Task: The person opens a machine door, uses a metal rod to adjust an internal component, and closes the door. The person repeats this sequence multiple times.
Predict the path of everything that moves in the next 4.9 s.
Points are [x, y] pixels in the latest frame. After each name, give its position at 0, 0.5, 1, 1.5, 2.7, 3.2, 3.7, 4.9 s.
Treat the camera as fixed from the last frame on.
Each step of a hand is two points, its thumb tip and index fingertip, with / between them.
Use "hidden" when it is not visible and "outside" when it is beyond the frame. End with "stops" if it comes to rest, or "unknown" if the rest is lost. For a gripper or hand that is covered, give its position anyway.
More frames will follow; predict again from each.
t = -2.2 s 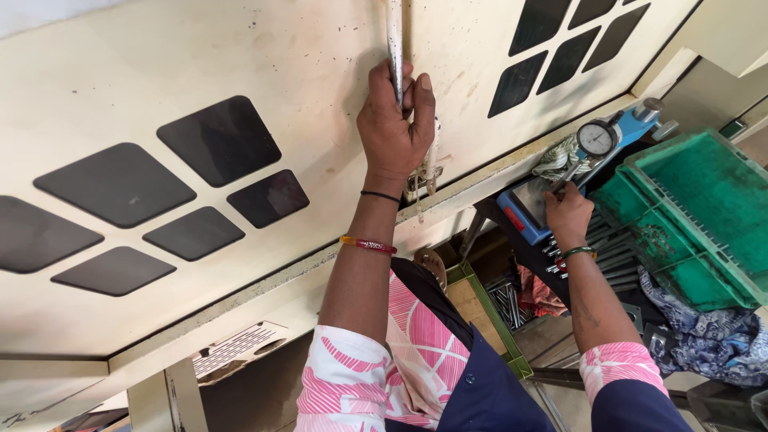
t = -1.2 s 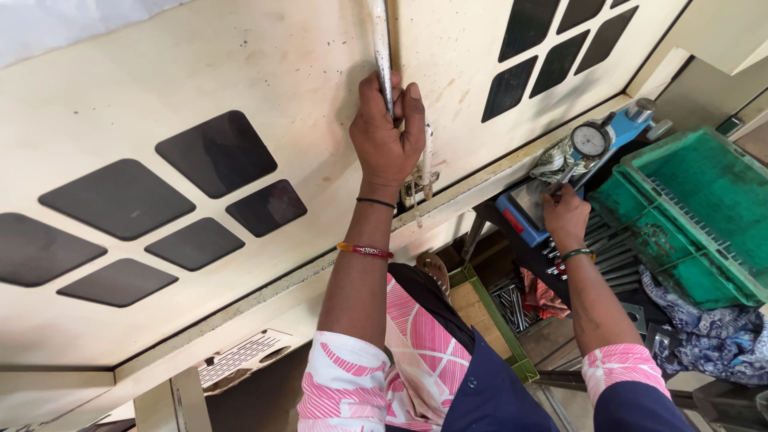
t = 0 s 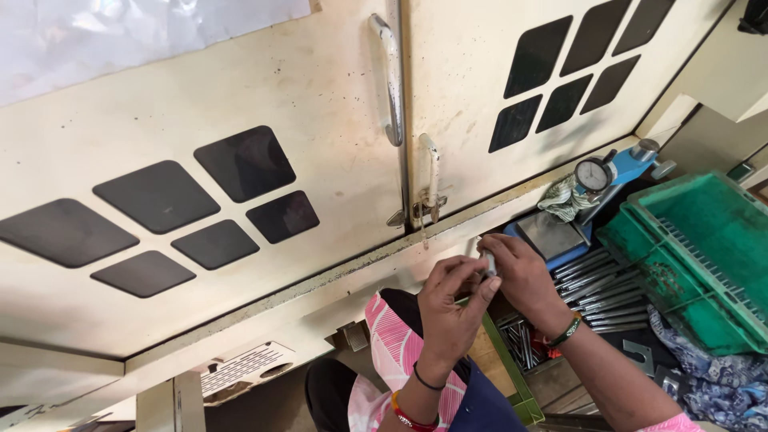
shiny steel rod: [487, 263] [488, 279] [470, 279] [450, 280] [450, 290] [451, 289] [429, 292] [314, 261]
flat metal snap gauges: [650, 366] [650, 366] [650, 366] [643, 356] hidden hidden hidden [362, 261]
left hand: [493, 281]/[483, 262] [485, 285]/[487, 273] [470, 284]/[469, 270] [437, 280]/[444, 273] [437, 288]/[445, 283] [437, 286]/[445, 283] [411, 291]/[419, 284] [339, 264]/[331, 260]
right hand: [493, 264]/[484, 241] [488, 278]/[480, 254] [547, 320]/[565, 297] [627, 355]/[662, 361] unknown

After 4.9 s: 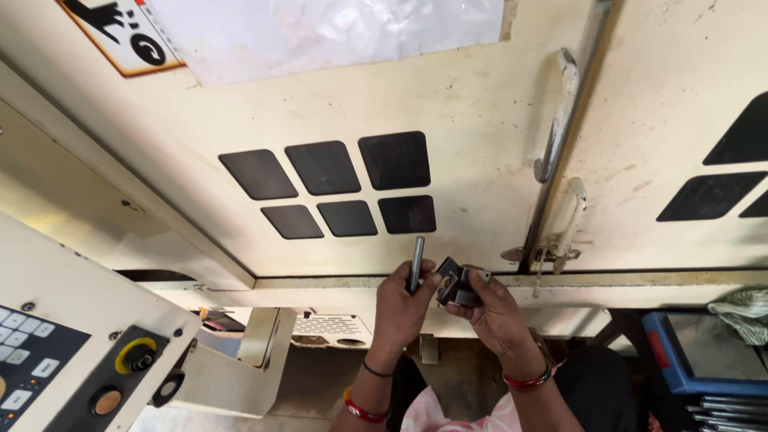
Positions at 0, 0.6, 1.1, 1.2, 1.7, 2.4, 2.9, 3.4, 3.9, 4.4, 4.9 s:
shiny steel rod: [416, 264] [444, 262] [459, 298] [451, 294] [461, 310] [457, 333] [456, 332] [456, 338] [468, 341] [444, 333] [430, 325]
flat metal snap gauges: [460, 284] [475, 303] [471, 309] [468, 310] [473, 321] [466, 335] [465, 333] [451, 322] [460, 332] [484, 296] [476, 299]
left hand: [438, 277]/[431, 270] [447, 281]/[445, 250] [446, 309]/[448, 292] [444, 306]/[445, 289] [447, 321]/[444, 307] [448, 343]/[443, 330] [452, 340]/[444, 330] [479, 353]/[439, 361] [486, 360]/[461, 356] [460, 340]/[441, 348] [453, 327]/[444, 328]
right hand: [479, 272]/[462, 272] [479, 276]/[466, 281] [478, 284]/[465, 299] [473, 287]/[460, 303] [474, 293]/[467, 309] [456, 308]/[455, 323] [453, 306]/[456, 323] [448, 308]/[447, 329] [450, 312]/[461, 332] [489, 268]/[484, 294] [504, 269]/[486, 291]

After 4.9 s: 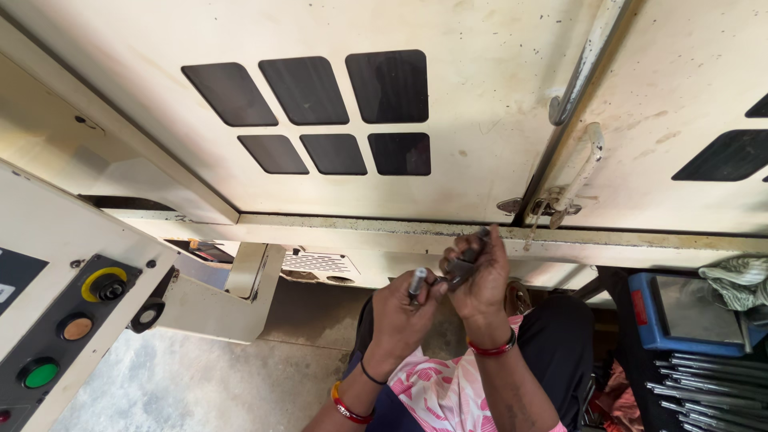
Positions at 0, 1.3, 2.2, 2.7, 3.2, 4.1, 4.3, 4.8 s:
shiny steel rod: [416, 283] [439, 268] [437, 292] [439, 274] [441, 281] [380, 309] [392, 310] [471, 313]
flat metal snap gauges: [467, 260] [448, 285] [437, 288] [447, 285] [447, 289] outside outside outside
left hand: [441, 287]/[431, 286] [423, 279]/[424, 264] [457, 304]/[424, 306] [436, 288]/[429, 272] [437, 292]/[431, 277] [413, 299]/[393, 327] [424, 306]/[401, 331] [472, 325]/[469, 315]
right hand: [501, 228]/[479, 251] [458, 246]/[442, 264] [439, 250]/[437, 279] [452, 244]/[440, 264] [454, 250]/[445, 273] outside outside [488, 370]/[503, 344]

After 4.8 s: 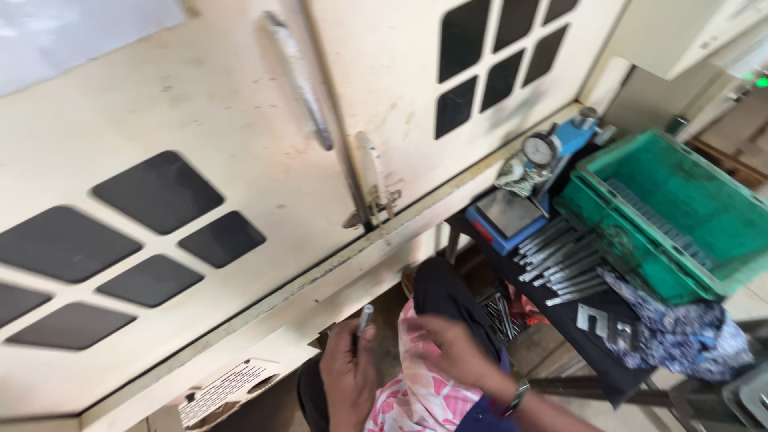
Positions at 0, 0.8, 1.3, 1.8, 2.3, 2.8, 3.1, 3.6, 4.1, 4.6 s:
shiny steel rod: [364, 322] [489, 264] [553, 209] [525, 201] [517, 203] [517, 200] [519, 197] [523, 191] stops
left hand: [370, 330]/[364, 325] [335, 79]/[330, 83] [353, 94]/[337, 113] stops
right hand: [411, 352]/[407, 322] [476, 270]/[477, 258] [533, 218]/[538, 214] [509, 214]/[515, 208] [499, 221]/[510, 215] [501, 215]/[510, 207] [504, 211]/[512, 202] [506, 206]/[514, 197] [507, 205]/[515, 197] [506, 198]/[518, 203]

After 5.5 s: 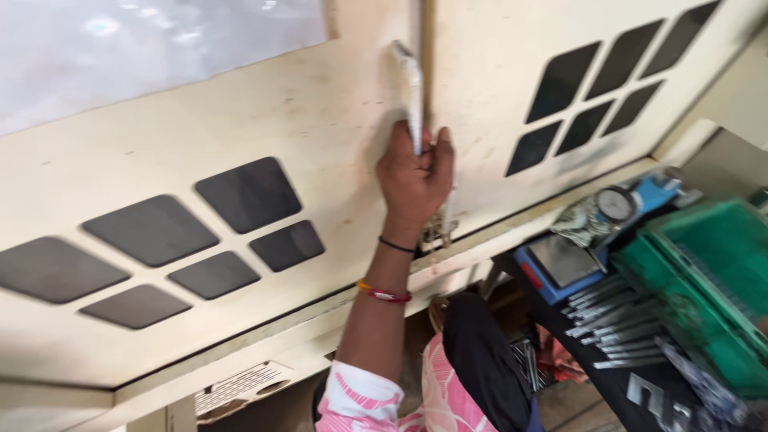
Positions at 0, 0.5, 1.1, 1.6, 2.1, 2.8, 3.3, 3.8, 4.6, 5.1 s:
blue patterned cloth: [720, 396] [720, 396] [720, 396] [720, 396] [749, 428] [439, 343] [459, 364] [473, 342] [447, 343] [514, 393]
left hand: [444, 132]/[427, 142] [447, 133]/[429, 141] [445, 132]/[431, 143] [453, 138]/[439, 146] [467, 185]/[419, 147] [493, 339]/[484, 305] [500, 386]/[511, 368] [427, 321]/[436, 300] [412, 292]/[436, 289] [493, 381]/[490, 357]

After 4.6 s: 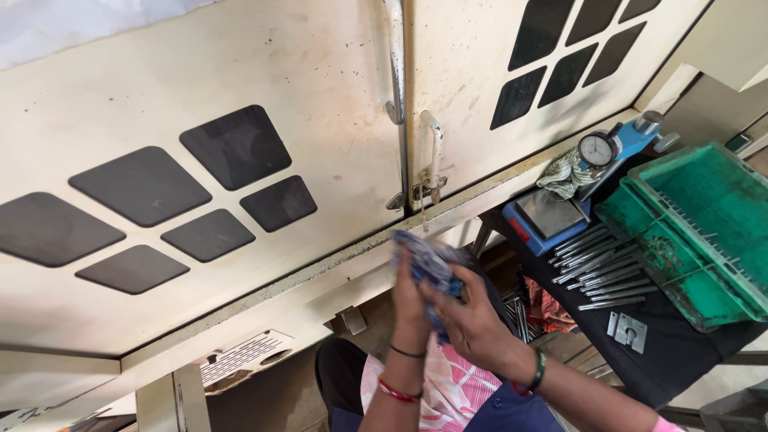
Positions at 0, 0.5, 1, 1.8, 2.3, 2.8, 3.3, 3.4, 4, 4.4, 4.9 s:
blue patterned cloth: [432, 276] [497, 311] [441, 281] [555, 320] [733, 348] [753, 356] [751, 363] [751, 363] [751, 363] [751, 363] hidden
shiny steel rod: hidden hidden hidden hidden hidden hidden hidden hidden [587, 268] [530, 229] [443, 117]
left hand: [404, 249]/[428, 245] [486, 321]/[482, 299] [419, 271]/[431, 262] [511, 382]/[553, 334] [397, 329]/[453, 305] [425, 244]/[423, 231] [445, 109]/[410, 69] [443, 95]/[413, 74] [439, 92]/[413, 83] [429, 92]/[409, 89] [424, 84]/[403, 86]
right hand: [444, 309]/[428, 288] [472, 333]/[469, 303] [449, 335]/[439, 299] [548, 283]/[543, 313] [704, 329]/[738, 333] [677, 377]/[699, 368] [579, 271]/[608, 265] [566, 270]/[604, 260] [585, 291]/[584, 271] [530, 183]/[511, 207] [419, 121]/[411, 134]

